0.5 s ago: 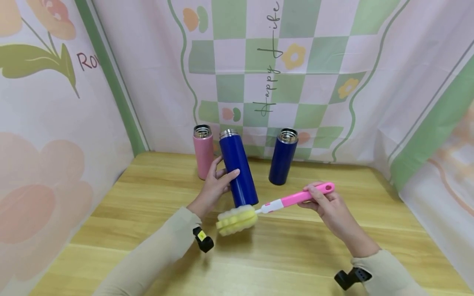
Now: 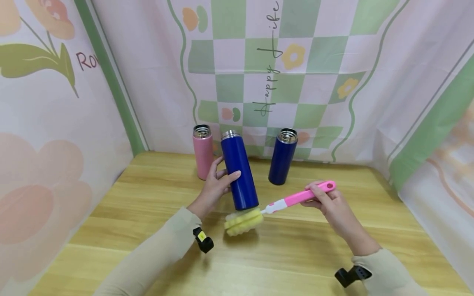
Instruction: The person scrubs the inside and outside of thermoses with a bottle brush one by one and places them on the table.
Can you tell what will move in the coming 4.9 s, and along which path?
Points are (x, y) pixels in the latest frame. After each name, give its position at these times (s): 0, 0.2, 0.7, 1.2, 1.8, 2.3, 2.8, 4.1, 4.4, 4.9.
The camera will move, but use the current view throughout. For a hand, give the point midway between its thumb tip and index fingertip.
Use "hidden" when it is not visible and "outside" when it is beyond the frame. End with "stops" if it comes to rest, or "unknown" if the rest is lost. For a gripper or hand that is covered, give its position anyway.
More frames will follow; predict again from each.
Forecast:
blue thermos: (239, 171) (238, 172) (236, 171) (236, 166) (238, 160) (241, 158) (241, 155) stops
pink-handled bottle brush with yellow sponge: (280, 205) (288, 204) (296, 203) (302, 202) (305, 201) (304, 200) (304, 201) (315, 200) (323, 199) (333, 202)
left hand: (240, 162) (240, 163) (244, 167) (246, 165) (248, 158) (249, 157) (249, 155) (254, 169) (272, 170) (285, 160)
right hand: (317, 189) (325, 187) (335, 188) (341, 189) (344, 187) (342, 187) (341, 188) (353, 187) (360, 188) (370, 189)

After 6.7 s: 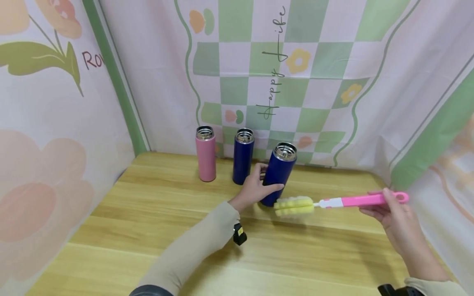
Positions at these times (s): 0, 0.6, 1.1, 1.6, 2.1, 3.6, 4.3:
blue thermos: (278, 174) (259, 183) (249, 189) (247, 188) (248, 191) (262, 188) (255, 188)
pink-handled bottle brush with yellow sponge: (341, 202) (352, 194) (357, 187) (357, 184) (348, 187) (301, 186) (306, 183)
left hand: (286, 175) (267, 184) (258, 189) (254, 190) (255, 192) (269, 190) (261, 190)
right hand: (386, 193) (400, 190) (409, 186) (411, 182) (401, 181) (327, 179) (347, 174)

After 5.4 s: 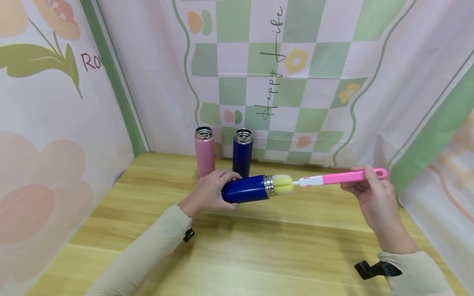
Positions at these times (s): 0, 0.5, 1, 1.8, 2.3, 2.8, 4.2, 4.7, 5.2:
blue thermos: (244, 190) (245, 189) (250, 192) (259, 194) (250, 191) (250, 189) (256, 188) (257, 188) (245, 186)
pink-handled bottle brush with yellow sponge: (321, 180) (320, 181) (311, 183) (296, 185) (302, 180) (310, 178) (346, 172) hidden hidden
left hand: (249, 192) (251, 191) (256, 194) (264, 196) (256, 193) (257, 192) (261, 190) (260, 190) (251, 189)
right hand: (369, 170) (365, 172) (355, 174) (318, 178) (340, 168) (352, 167) (392, 158) unknown

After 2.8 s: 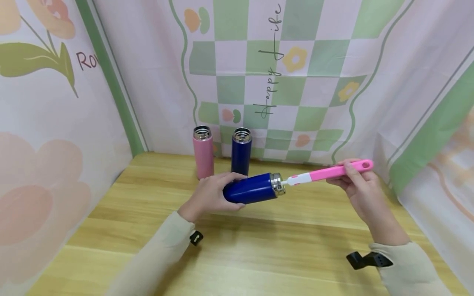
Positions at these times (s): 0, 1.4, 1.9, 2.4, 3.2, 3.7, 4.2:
pink-handled bottle brush with yellow sponge: (310, 177) (345, 171) hidden hidden (345, 165) (349, 173) hidden
right hand: (351, 165) (392, 157) unknown

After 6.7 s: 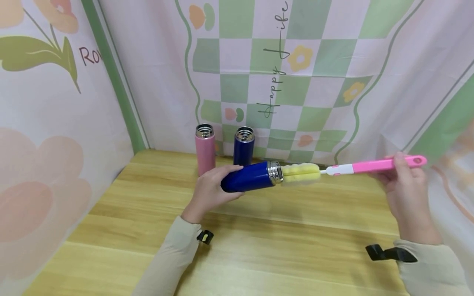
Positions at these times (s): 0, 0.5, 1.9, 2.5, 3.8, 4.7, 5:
blue thermos: (248, 178) (246, 174) (247, 170) (250, 172) (257, 182) (259, 176) (258, 173)
pink-handled bottle brush with yellow sponge: (350, 165) (350, 169) (330, 171) (327, 191) (349, 163) (345, 167) (343, 174)
left hand: (252, 180) (251, 179) (250, 160) (252, 160) (264, 173) (261, 167) (258, 164)

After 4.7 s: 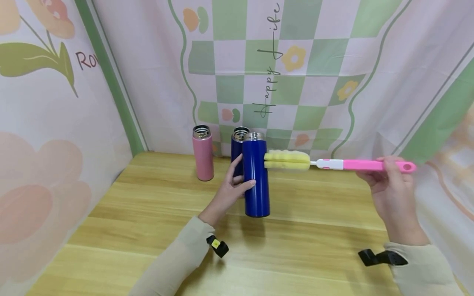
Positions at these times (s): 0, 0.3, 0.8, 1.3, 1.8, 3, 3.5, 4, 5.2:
pink-handled bottle brush with yellow sponge: (340, 164) (338, 171) (334, 189) (331, 185) (334, 179) (346, 157) (336, 173) (331, 186) (332, 180)
left hand: (257, 166) (254, 163) (251, 160) (254, 161) (258, 166) (260, 169) (254, 162) (249, 159) (258, 167)
right hand: (392, 160) (389, 164) (379, 172) (377, 170) (382, 166) (397, 157) (385, 166) (376, 172) (377, 168)

